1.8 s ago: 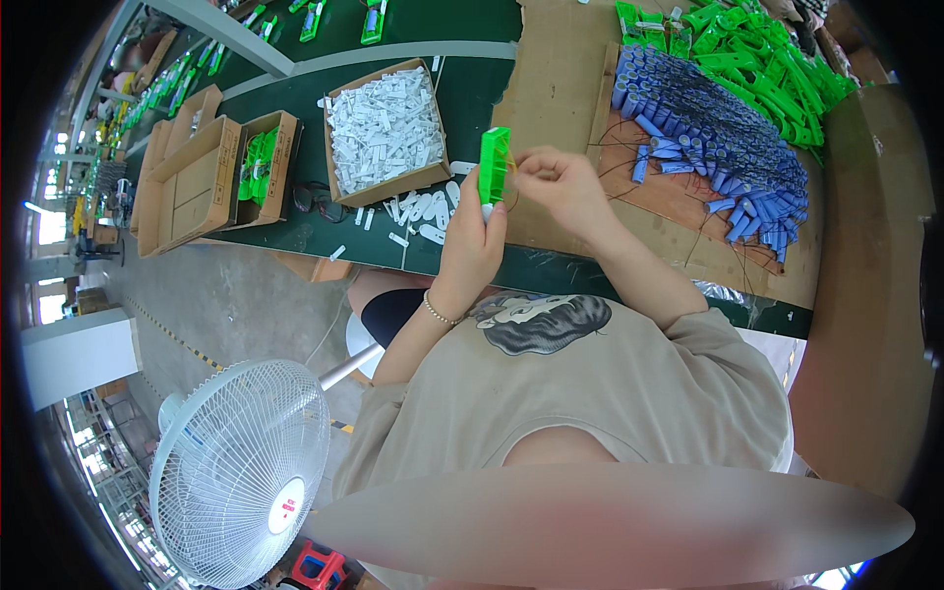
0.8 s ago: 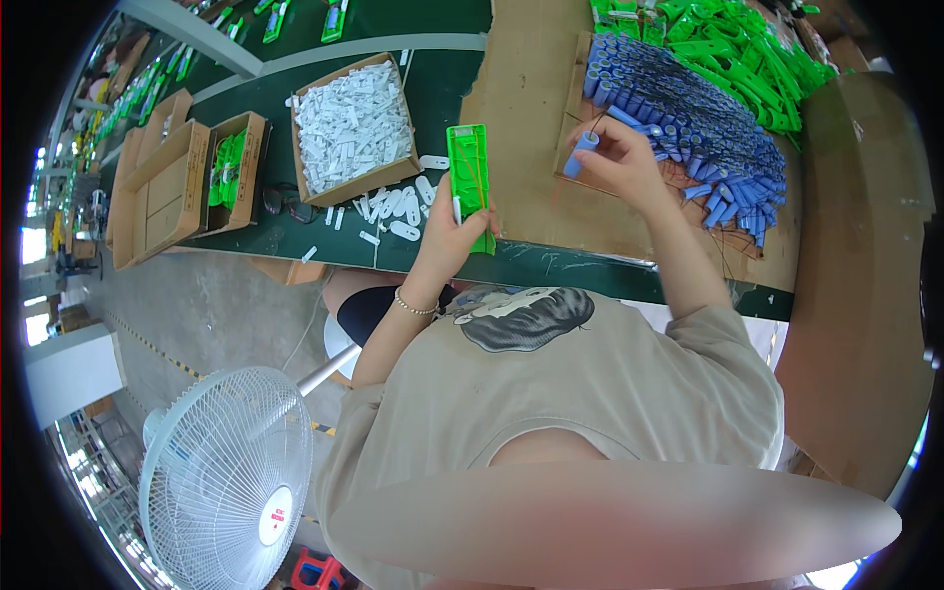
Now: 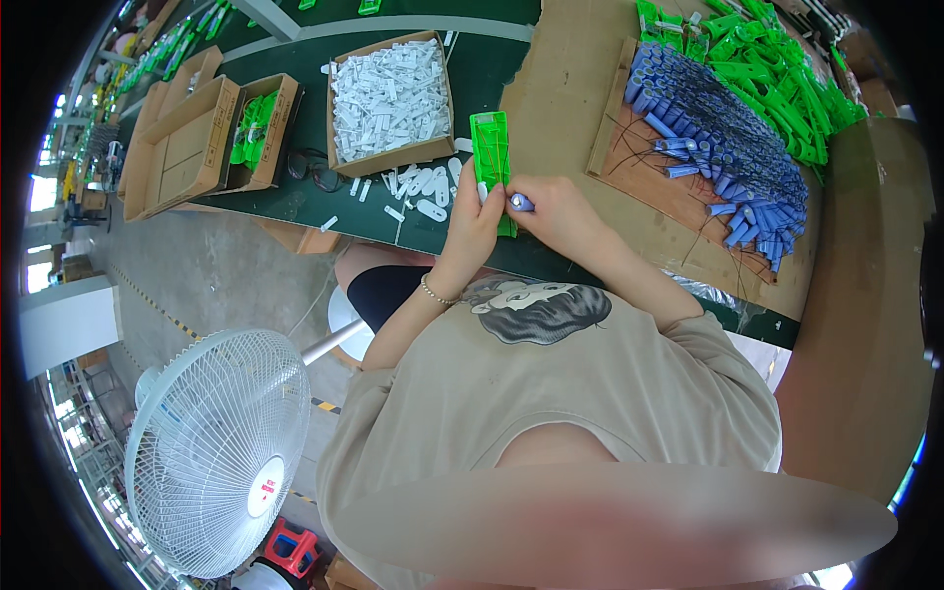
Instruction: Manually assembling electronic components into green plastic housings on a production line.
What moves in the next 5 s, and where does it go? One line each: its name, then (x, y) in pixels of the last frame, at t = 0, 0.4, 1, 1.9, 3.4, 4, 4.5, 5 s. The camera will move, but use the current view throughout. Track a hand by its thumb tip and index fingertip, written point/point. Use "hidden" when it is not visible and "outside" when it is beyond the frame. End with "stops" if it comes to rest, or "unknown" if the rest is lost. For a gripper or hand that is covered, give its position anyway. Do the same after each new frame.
green plastic housing: (493, 167) (501, 168) (491, 165) (477, 161) (487, 174) (488, 175) (452, 200) (405, 231)
blue cylindrical battery with wires: (521, 202) (559, 142) (510, 161) (520, 184) (496, 169) (495, 171) (447, 193) (394, 223)
left hand: (503, 187)/(494, 151) (511, 196)/(505, 158) (505, 198)/(495, 156) (491, 182)/(477, 146) (509, 193)/(502, 160) (505, 206)/(490, 162) (472, 212)/(468, 189) (421, 228)/(422, 212)
right hand: (511, 206)/(513, 196) (551, 158)/(546, 127) (509, 161)/(520, 138) (506, 189)/(505, 184) (503, 169)/(507, 145) (502, 175)/(502, 140) (458, 190)/(446, 167) (426, 105)/(428, 101)

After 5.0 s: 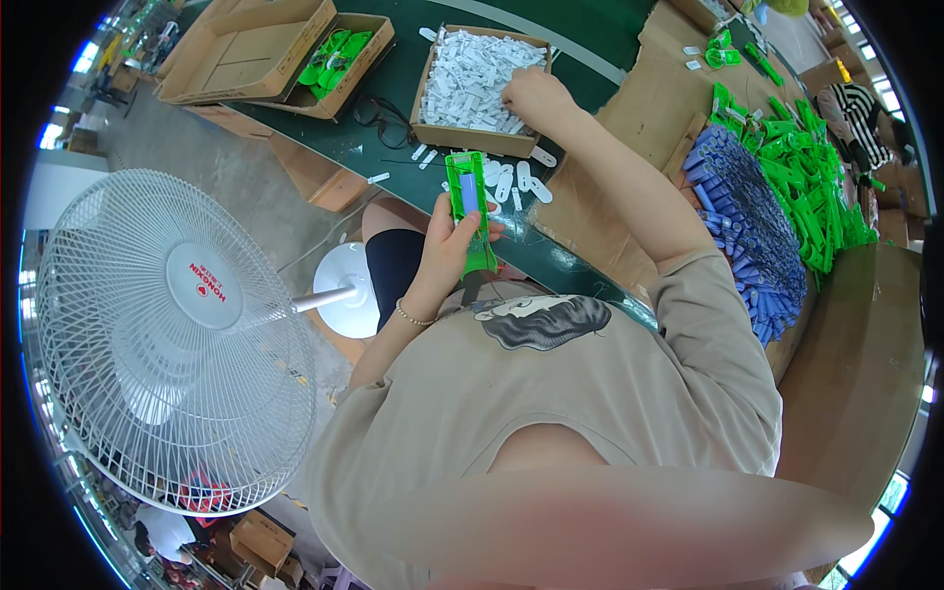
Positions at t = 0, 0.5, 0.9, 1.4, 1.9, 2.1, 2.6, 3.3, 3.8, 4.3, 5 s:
green plastic housing: (470, 208) (499, 196) (537, 209) outside (606, 15) stops
blue cylindrical battery with wires: (469, 195) (504, 185) (537, 200) outside (599, 15) (599, 15) (599, 15) (599, 15) (599, 15) hidden hidden
green plastic housing with wired circuit board: hidden hidden hidden (736, 98) (736, 98) (740, 97) (700, 70) (639, 164) (572, 144) (614, 173) (601, 159)
white oval plastic cover: hidden hidden hidden hidden hidden hidden hidden (559, 249) (621, 186) (637, 192) (617, 179)
left hand: (476, 213)/(479, 199) (509, 210)/(505, 192) (534, 226)/(536, 208) (521, 237)/(519, 201) (518, 234)/(518, 208) (520, 229)/(523, 203) (539, 181)/(547, 168) (574, 181)/(596, 159) (535, 141)/(540, 121) (581, 182)/(576, 152) (572, 185)/(567, 139)
right hand: (509, 104)/(512, 101) (527, 163)/(525, 152) (552, 168)/(556, 152) (601, 26)/(596, 27) (674, 78)/(686, 82) (709, 124)/(720, 122) (653, 122)/(659, 139) (570, 241)/(564, 221) (619, 195)/(615, 178) (632, 179)/(630, 160) (610, 200)/(611, 185)

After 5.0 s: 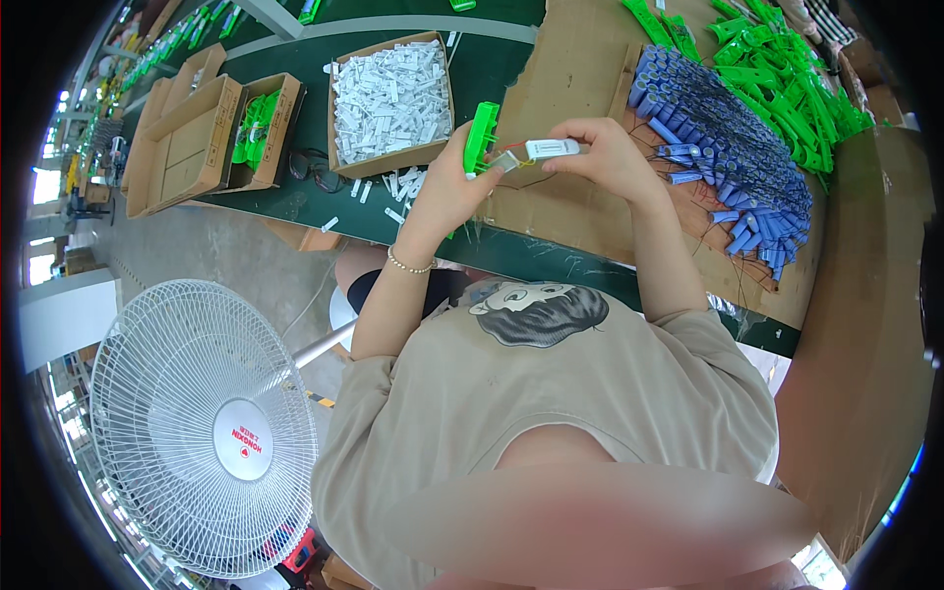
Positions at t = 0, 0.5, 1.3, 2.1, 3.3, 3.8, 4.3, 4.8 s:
green plastic housing with wired circuit board: (474, 159) (451, 144) (410, 110) (452, 165) (418, 199) (413, 158) (459, 159) (476, 164)
white oval plastic cover: (552, 147) (537, 131) (502, 92) (590, 102) hidden (520, 126) (531, 108) (512, 107)
left hand: (504, 171)/(486, 125) (477, 146)/(467, 107) (402, 95)/(418, 52) (473, 145)/(461, 107) (410, 201)/(470, 127) (447, 143)/(435, 102) (502, 171)/(494, 126) (523, 164)/(515, 126)
right hand: (550, 172)/(547, 155) (548, 129)/(543, 124) (525, 142)/(521, 133) (582, 104)/(564, 113) (530, 173)/(520, 152) (530, 153)/(515, 158) (549, 98)/(538, 99) (533, 124)/(518, 107)

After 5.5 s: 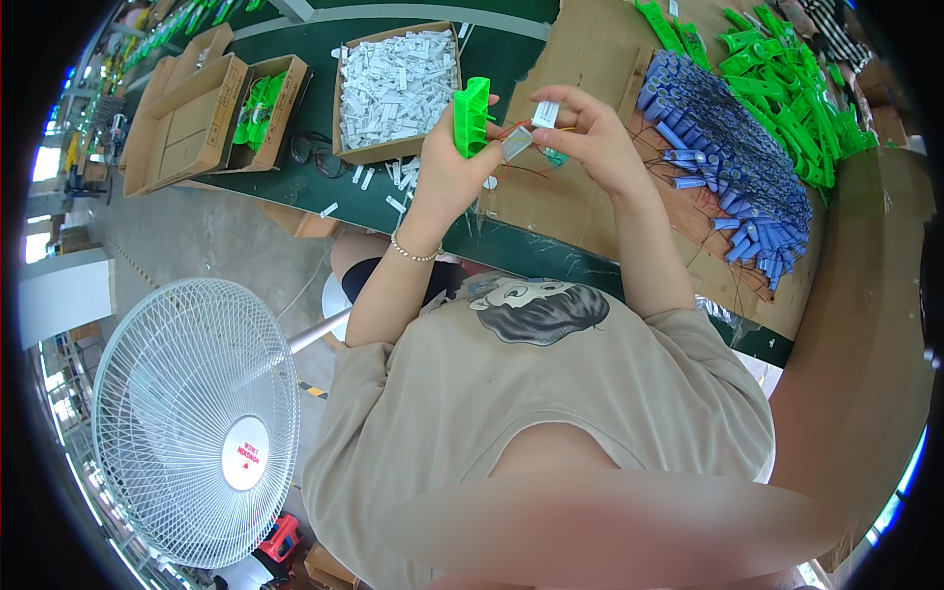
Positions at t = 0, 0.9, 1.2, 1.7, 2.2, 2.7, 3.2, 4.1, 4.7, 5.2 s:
green plastic housing with wired circuit board: (470, 130) (469, 131) (462, 128) (484, 146) (553, 144) (569, 135) (582, 180) (554, 162) (554, 162) (513, 144)
white oval plastic cover: (546, 112) (534, 108) (534, 110) (544, 106) (561, 88) (603, 78) (589, 94) (586, 106) (557, 113) (500, 132)
left hand: (503, 147)/(496, 104) (501, 146)/(499, 105) (495, 139)/(492, 100) (489, 133)/(489, 90) (541, 152)/(540, 123) (551, 145)/(551, 130) (565, 171)/(576, 156) (530, 103)/(549, 97) (510, 91)/(550, 70) (419, 43)/(441, 5)
right hand: (539, 133)/(529, 105) (528, 128)/(522, 111) (530, 127)/(523, 112) (545, 117)/(538, 99) (568, 98)/(558, 78) (610, 90)/(604, 68) (599, 104)/(589, 81) (583, 117)/(583, 92) (543, 141)/(556, 89) (548, 163)/(534, 109)

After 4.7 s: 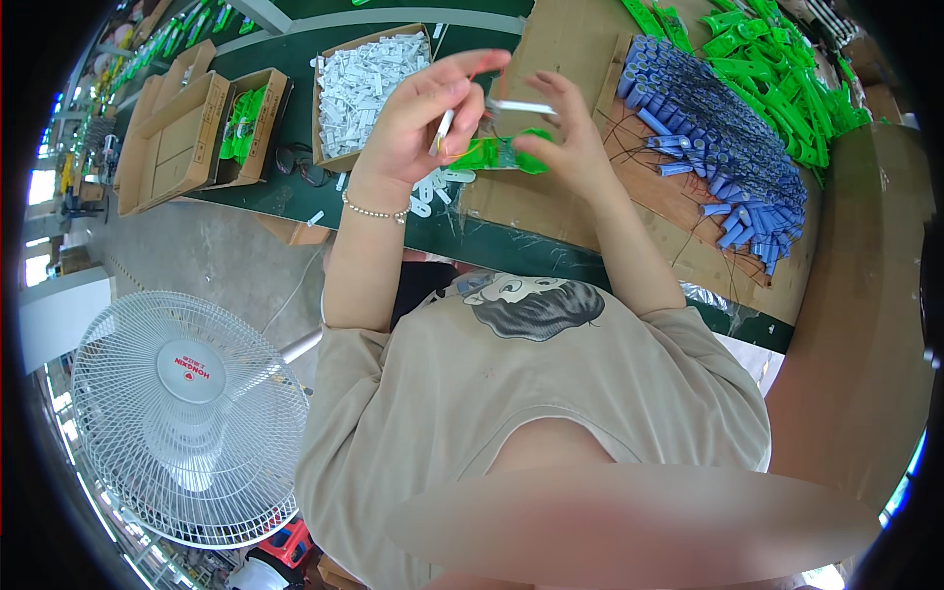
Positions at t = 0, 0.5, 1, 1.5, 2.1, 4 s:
green plastic housing with wired circuit board: (501, 153) (485, 142) (518, 111) (591, 68) (552, 100) (634, 101)
white oval plastic cover: (522, 108) (468, 131) (530, 148) (600, 174) hidden hidden
left hand: (472, 90)/(513, 65) (381, 50)/(401, 10) (393, 40)/outside (496, 121)/(496, 89) (487, 112)/(452, 60) (532, 116)/(534, 98)
right hand: (517, 136)/(528, 83) (523, 158)/(508, 105) (496, 126)/(541, 78) (600, 62)/outside (554, 81)/(564, 48) (641, 81)/(603, 53)

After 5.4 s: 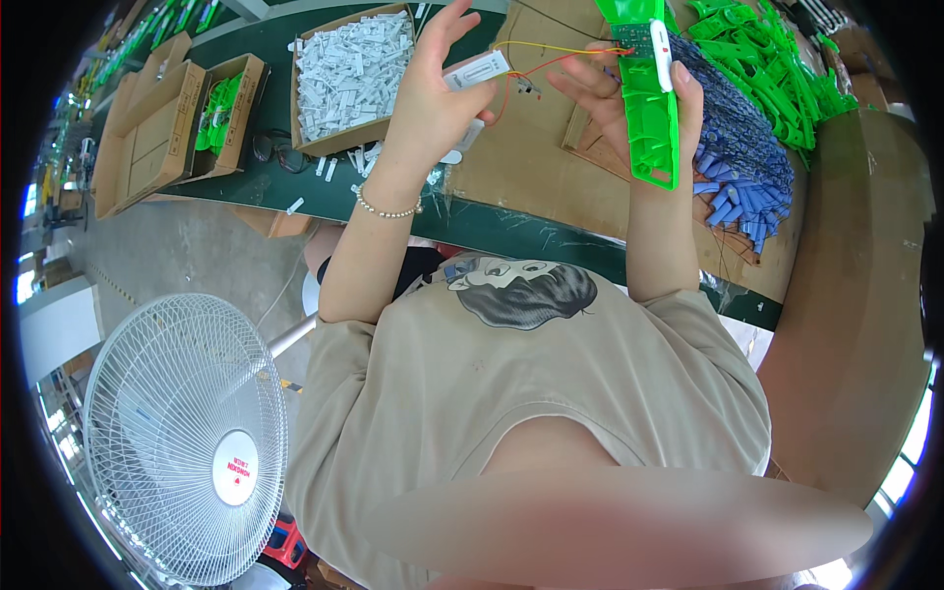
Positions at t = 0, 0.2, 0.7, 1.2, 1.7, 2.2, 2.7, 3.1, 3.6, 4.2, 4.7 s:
green plastic housing with wired circuit board: (646, 86) (652, 84) (625, 88) (588, 104) (577, 97) (579, 93) (580, 85) (581, 84) (578, 91) (597, 101) (429, 172)
white oval plastic cover: (476, 69) (479, 73) (444, 163) (483, 168) (487, 143) (490, 118) (486, 105) (486, 109) (496, 100) (504, 76) (503, 76)
left hand: (496, 75)/(469, 7) (489, 84)/(484, 48) (481, 113)/(495, 112) (504, 171)/(515, 101) (473, 168)/(503, 111) (471, 130)/(490, 99) (484, 118)/(478, 97) (484, 120)/(483, 100) (498, 104)/(482, 68) (527, 151)/(529, 93) (427, 175)/(433, 130)
right hand: (691, 72)/(622, 37) (698, 71)/(631, 30) (655, 64)/(595, 27) (600, 79)/(555, 39) (582, 69)/(549, 44) (588, 63)/(546, 44) (592, 54)/(556, 35) (592, 53)/(557, 32) (599, 57)/(555, 29) (592, 112)/(592, 38) (500, 102)/(514, 92)

